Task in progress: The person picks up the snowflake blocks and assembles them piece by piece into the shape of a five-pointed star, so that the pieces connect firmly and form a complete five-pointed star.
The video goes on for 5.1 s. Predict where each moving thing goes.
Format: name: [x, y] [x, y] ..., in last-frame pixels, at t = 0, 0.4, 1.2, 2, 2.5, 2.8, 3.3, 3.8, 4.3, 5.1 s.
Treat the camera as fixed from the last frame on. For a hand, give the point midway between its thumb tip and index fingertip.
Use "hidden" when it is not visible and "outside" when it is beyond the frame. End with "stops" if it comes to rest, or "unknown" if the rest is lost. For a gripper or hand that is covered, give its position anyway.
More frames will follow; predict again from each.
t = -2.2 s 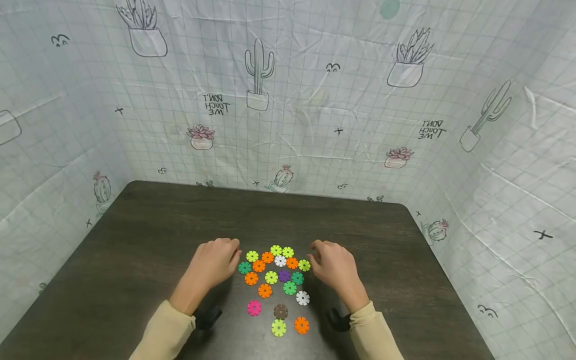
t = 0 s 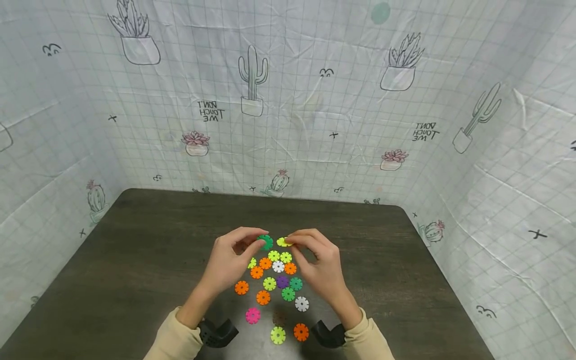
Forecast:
dark green snowflake block: [266, 242] [272, 247] [272, 253] [273, 260] [269, 246] [262, 243] [262, 241] [264, 242] stops
neon yellow snowflake block: [284, 242] [282, 244] [280, 250] [278, 256] [276, 239] [269, 234] stops
orange snowflake block: [291, 268] [291, 268] [291, 268] [291, 268] [291, 268] [291, 268] [291, 268] [288, 269] [287, 269] [287, 237]
left hand: [276, 239] [283, 245] [285, 248] [285, 253] [280, 240] [274, 237] [272, 238] [274, 239] stops
right hand: [298, 243] [298, 245] [294, 250] [293, 255] [297, 229] [298, 231] [299, 259] [298, 267] [300, 273] [300, 239]

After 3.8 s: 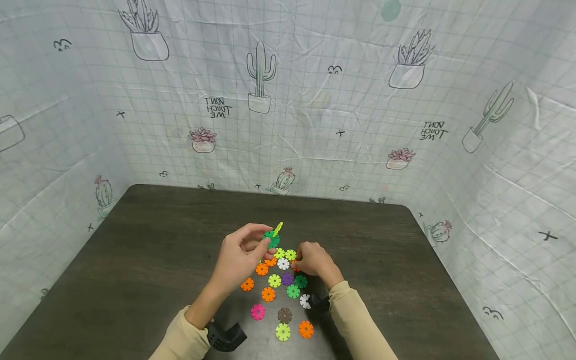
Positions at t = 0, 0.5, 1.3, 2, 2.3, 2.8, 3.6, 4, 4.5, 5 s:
dark green snowflake block: [272, 239] [272, 240] [276, 241] [276, 244] [276, 246] [273, 248] [277, 246] [272, 236] [206, 214] [198, 237]
neon yellow snowflake block: [278, 228] [277, 229] [281, 231] [284, 235] [284, 237] [281, 238] [285, 239] [280, 230] [211, 205] [202, 229]
orange snowflake block: [295, 266] [295, 266] [298, 235] [288, 244] [288, 246] [284, 248] [288, 250] [284, 239] [217, 211] [206, 235]
left hand: [282, 236] [282, 236] [285, 238] [287, 241] [287, 243] [284, 246] [287, 246] [279, 235] [216, 210] [206, 232]
right hand: [304, 265] [306, 270] [308, 237] [300, 245] [300, 246] [296, 248] [296, 250] [297, 246] [309, 259] [313, 283]

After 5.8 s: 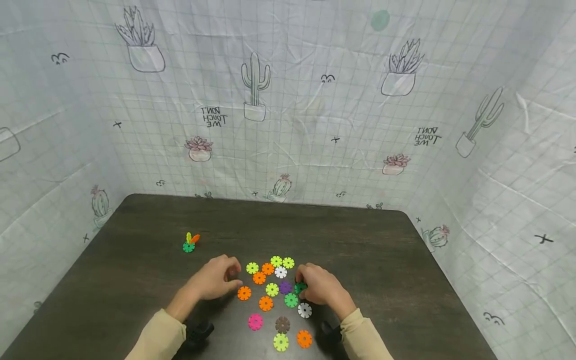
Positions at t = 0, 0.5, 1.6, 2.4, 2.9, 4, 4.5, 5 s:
orange snowflake block: [244, 293] [245, 292] [266, 256] [270, 256] [270, 260] [271, 261] [262, 248] [260, 247]
dark green snowflake block: [300, 288] [301, 288] [288, 251] [284, 256] [281, 258] [281, 257] [275, 243] [271, 239]
left hand: [250, 277] [259, 294] [279, 246] [286, 251] [285, 254] [287, 255] [276, 240] [273, 241]
right hand: [308, 290] [310, 289] [302, 251] [299, 255] [297, 256] [294, 259] [293, 257] [293, 280]

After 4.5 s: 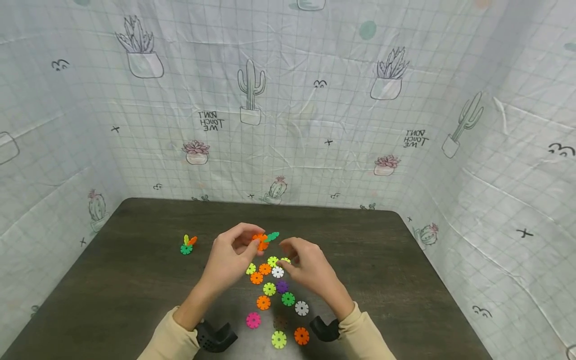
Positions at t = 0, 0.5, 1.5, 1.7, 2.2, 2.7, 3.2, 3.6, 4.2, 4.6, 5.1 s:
orange snowflake block: [260, 241] [259, 241] [258, 237] [258, 237] [261, 237] [264, 241] [266, 246] [265, 249] [261, 252] [264, 248] [247, 234]
dark green snowflake block: [272, 237] [269, 234] [264, 225] [265, 224] [267, 226] [272, 232] [275, 237] [274, 241] [271, 243] [274, 240] [257, 224]
purple snowflake block: [282, 287] [282, 287] [281, 285] [280, 273] [280, 243] [277, 240] [277, 247] [276, 250] [271, 253] [273, 250] [263, 233]
left hand: [272, 237] [270, 238] [268, 235] [268, 235] [271, 235] [276, 238] [278, 242] [276, 246] [274, 249] [277, 244] [259, 229]
right hand: [289, 254] [290, 278] [292, 284] [291, 274] [292, 245] [293, 243] [291, 248] [290, 252] [284, 255] [285, 250] [290, 246]

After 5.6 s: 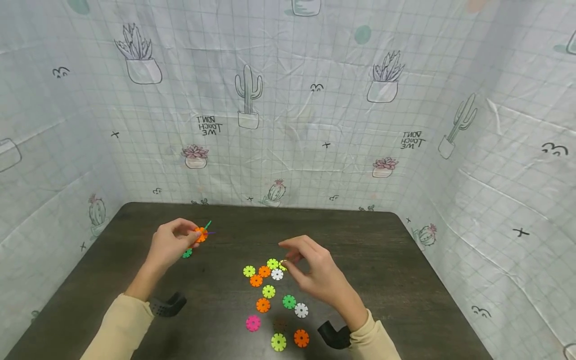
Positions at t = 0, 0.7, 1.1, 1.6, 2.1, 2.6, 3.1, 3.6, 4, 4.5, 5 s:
orange snowflake block: [201, 234] [191, 263] [188, 263] stops
dark green snowflake block: [208, 224] [195, 254] [192, 254] [187, 254] stops
purple snowflake block: [226, 250] [200, 261] [198, 259] [193, 255] stops
neon yellow snowflake block: [249, 271] [249, 271] [249, 271] [249, 271] [248, 270] [242, 271] [256, 257] [267, 248] [266, 252] [269, 257] [268, 252]
light green snowflake block: [289, 302] [289, 302] [289, 302] [287, 300] [287, 301] [287, 299] [285, 275] [287, 247] [280, 253] [280, 257] [278, 252]
left hand: [212, 231] [199, 262] [220, 249] [261, 267] [261, 271] [254, 270] [273, 255] [284, 247] [284, 251] [287, 254] [284, 250]
right hand: [291, 255] [297, 284] [301, 292] [296, 299] [297, 304] [296, 303] [295, 279] [303, 251] [299, 255] [297, 257] [295, 252]

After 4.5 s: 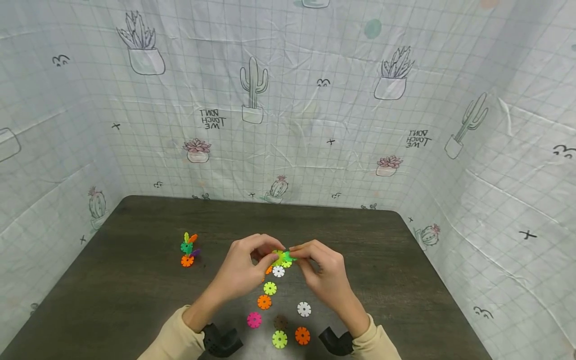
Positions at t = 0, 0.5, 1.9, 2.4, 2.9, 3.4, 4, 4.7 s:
neon yellow snowflake block: [278, 257] [276, 252] [267, 245] [266, 243] [262, 244] [262, 246] stops
light green snowflake block: [286, 256] [285, 251] [278, 240] [273, 233] [269, 234] stops
left hand: [292, 253] [288, 248] [279, 241] [276, 240] [272, 240] stops
right hand: [301, 255] [300, 251] [293, 242] [282, 273] [281, 291] [273, 293] [273, 291] [280, 277]

